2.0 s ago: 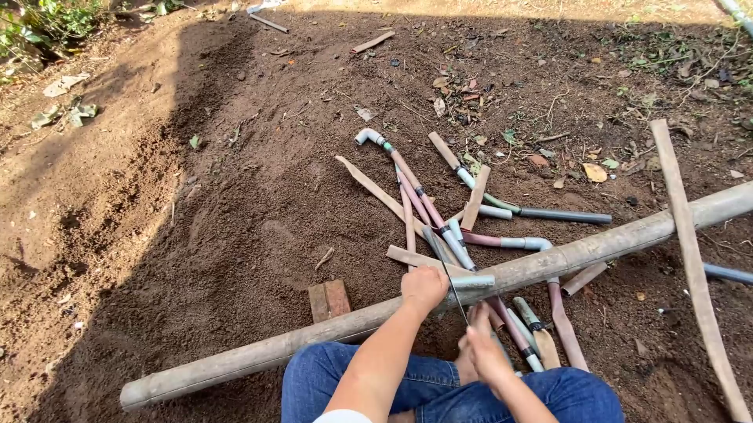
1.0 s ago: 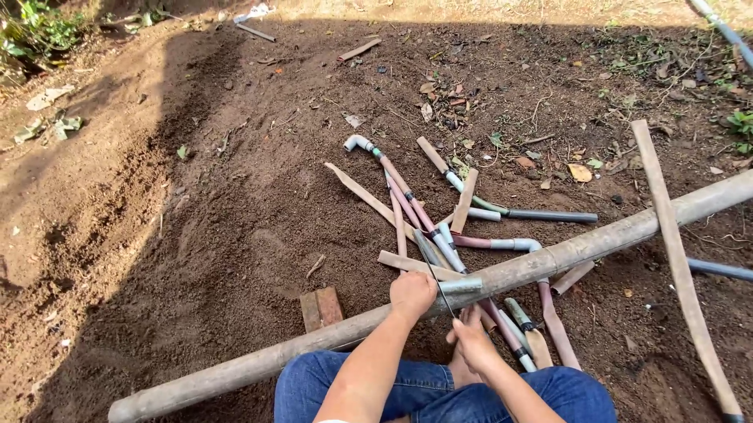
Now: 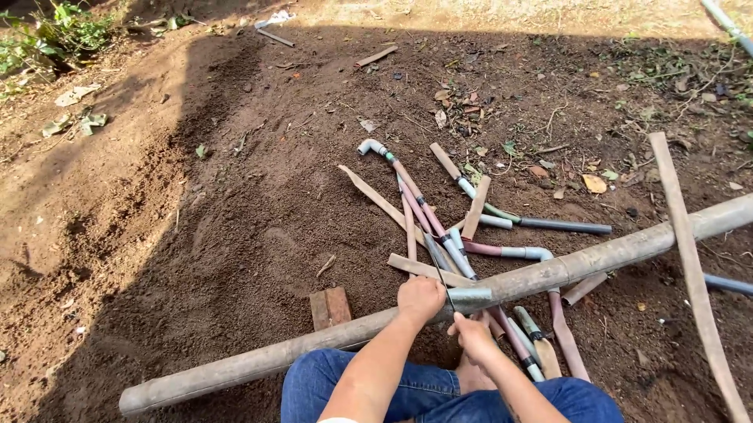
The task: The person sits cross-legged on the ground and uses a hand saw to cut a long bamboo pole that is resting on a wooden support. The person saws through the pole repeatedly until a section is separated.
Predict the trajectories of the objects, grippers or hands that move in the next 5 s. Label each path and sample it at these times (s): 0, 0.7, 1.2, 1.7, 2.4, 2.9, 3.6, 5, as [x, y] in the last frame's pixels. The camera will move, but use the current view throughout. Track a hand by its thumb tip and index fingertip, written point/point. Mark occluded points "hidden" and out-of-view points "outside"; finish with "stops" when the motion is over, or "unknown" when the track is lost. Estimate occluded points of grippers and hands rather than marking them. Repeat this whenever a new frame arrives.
thin hand saw: [445, 286] [454, 310] [454, 310] [451, 290] [458, 317] [458, 314] [456, 314] [450, 277]
short pale green pipe: [459, 295] [458, 292] [460, 294] [465, 299] [462, 295] [462, 294] [460, 294] [457, 279]
right hand: [458, 313]/[453, 331] [475, 362]/[468, 381] [468, 340]/[458, 365] [464, 324]/[468, 316] [471, 354]/[458, 377] [473, 354]/[458, 373] [469, 354]/[455, 373] [464, 302]/[454, 323]

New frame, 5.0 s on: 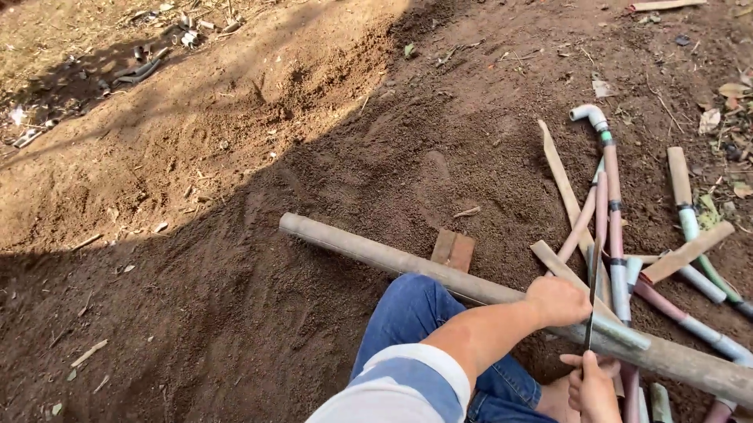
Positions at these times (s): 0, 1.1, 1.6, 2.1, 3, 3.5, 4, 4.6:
thin hand saw: [591, 317] [575, 344] [578, 330] [579, 329] [577, 320] [578, 328] [574, 347] [579, 326]
short pale green pipe: [606, 327] [594, 333] [592, 337] stops
left hand: [583, 304]/[567, 311] [571, 308]/[556, 314] [574, 310]/[556, 314] stops
right hand: [591, 352]/[563, 362] [575, 382]/[543, 391] [574, 375]/[615, 367] [578, 374]/[608, 367] [575, 363]/[560, 365] [576, 367]/[549, 376] [573, 392]/[541, 396] [578, 362]/[556, 370]

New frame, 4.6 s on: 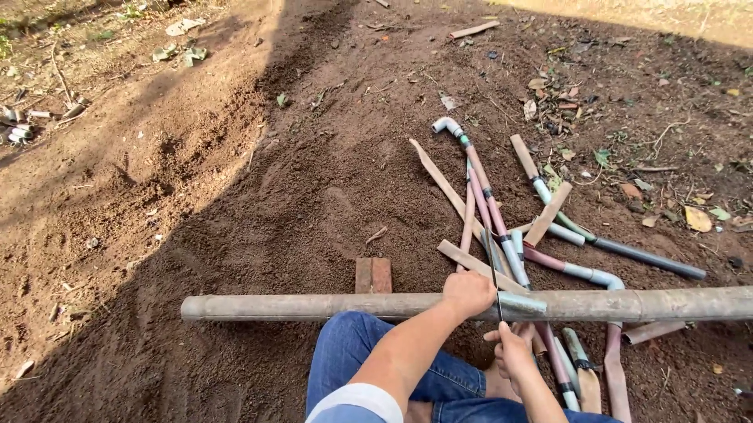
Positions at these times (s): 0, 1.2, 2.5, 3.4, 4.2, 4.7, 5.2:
thin hand saw: [497, 291] [497, 300] [498, 312] [498, 320] [495, 293] stops
right hand: [505, 322]/[492, 336] [507, 339]/[527, 317] [509, 350]/[490, 369] [512, 358]/[489, 377] [503, 331]/[510, 328] [504, 328]/[489, 344] [504, 330]/[495, 334]

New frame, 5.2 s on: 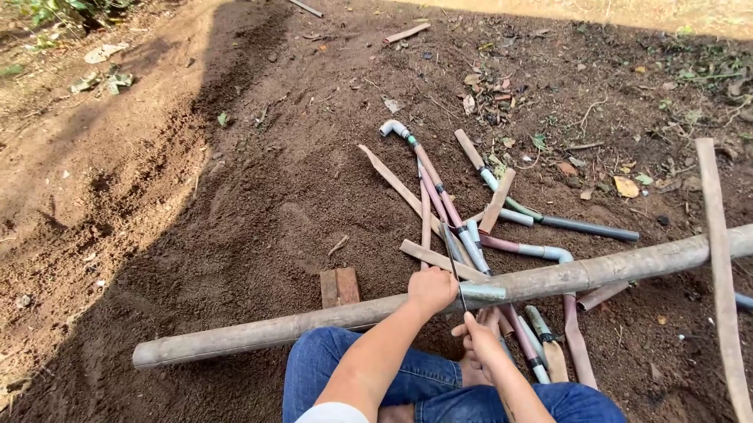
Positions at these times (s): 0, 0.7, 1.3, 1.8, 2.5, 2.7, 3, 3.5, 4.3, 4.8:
thin hand saw: [458, 280] [461, 295] [463, 304] [465, 301] [464, 303] [462, 302] [464, 301] [463, 306] [473, 309] [477, 301]
short pale green pipe: [472, 291] [470, 288] [470, 289] [471, 289] [470, 285] [467, 285] [463, 275] [468, 281] [470, 284] [479, 275]
left hand: [451, 277]/[442, 285] [449, 274]/[440, 285] [450, 275]/[441, 284] [450, 275]/[441, 285] [452, 273]/[443, 282] [448, 271]/[438, 282] [444, 263]/[436, 274] [447, 268]/[437, 280] [440, 289]/[433, 286] [453, 303]/[449, 303]
right hand: [469, 314]/[463, 320] [473, 327]/[457, 350] [477, 344]/[462, 369] [479, 336]/[463, 360] [476, 343]/[459, 365] [476, 340]/[460, 362] [487, 351]/[479, 375] [478, 348]/[464, 371] [484, 357]/[486, 362] [501, 351]/[495, 343]

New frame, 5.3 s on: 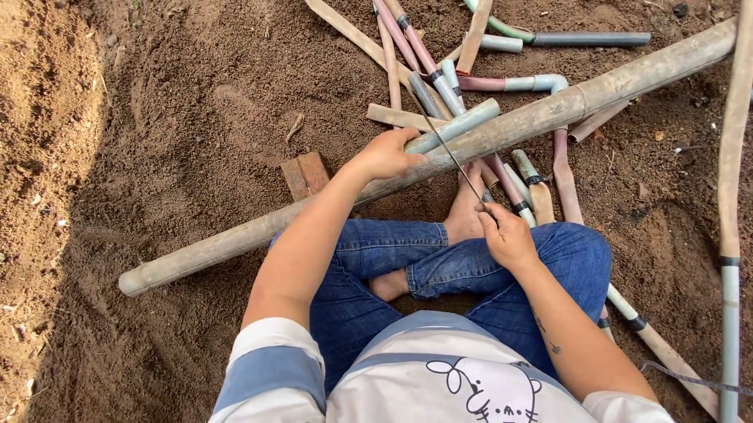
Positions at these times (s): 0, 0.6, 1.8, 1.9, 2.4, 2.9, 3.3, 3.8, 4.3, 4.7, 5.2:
thin hand saw: [455, 161] [459, 146] [445, 140] [439, 143] [439, 137] [444, 153] [444, 152] [447, 160] [452, 158] [435, 135] [432, 131]
left hand: [423, 161]/[419, 141] [420, 153]/[410, 149] [426, 138]/[412, 150] [426, 137]/[413, 148] [427, 135]/[417, 149] [424, 139]/[414, 155] [423, 132]/[413, 144] [428, 140]/[416, 152] [430, 136]/[421, 145] [424, 138]/[416, 149] [423, 137]/[414, 148]
right hand: [481, 211]/[477, 208] [479, 209]/[476, 199] [465, 197]/[467, 186] [458, 197]/[462, 184] [458, 192]/[462, 185] [463, 202]/[472, 176] [467, 206]/[469, 193] [469, 208]/[471, 201] [474, 215]/[479, 200] [454, 180]/[458, 171] [448, 174]/[452, 171]

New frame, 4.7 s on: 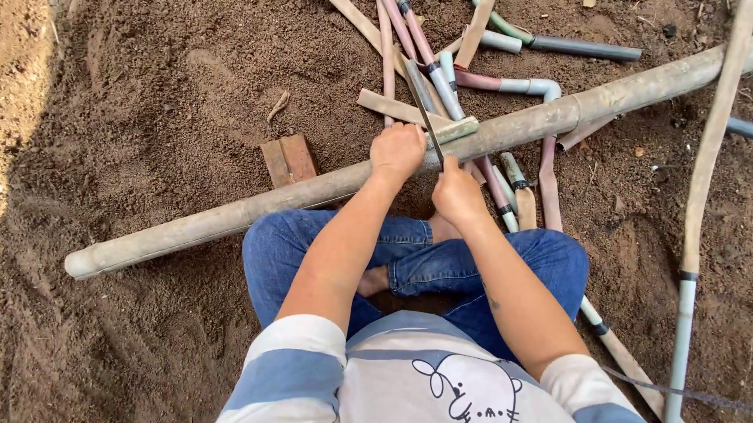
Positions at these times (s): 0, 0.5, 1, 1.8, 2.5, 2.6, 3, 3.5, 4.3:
thin hand saw: [429, 126] [426, 122] [425, 119] [437, 143] [427, 118] [432, 132] [433, 148] [440, 154] [439, 122]
right hand: [445, 173]/[449, 165] [439, 167]/[443, 165] [439, 168]/[442, 167] [451, 197]/[453, 196] [440, 163]/[443, 157] [446, 180]/[446, 171] [442, 197]/[442, 192] [457, 198]/[437, 211] [451, 158]/[434, 177]

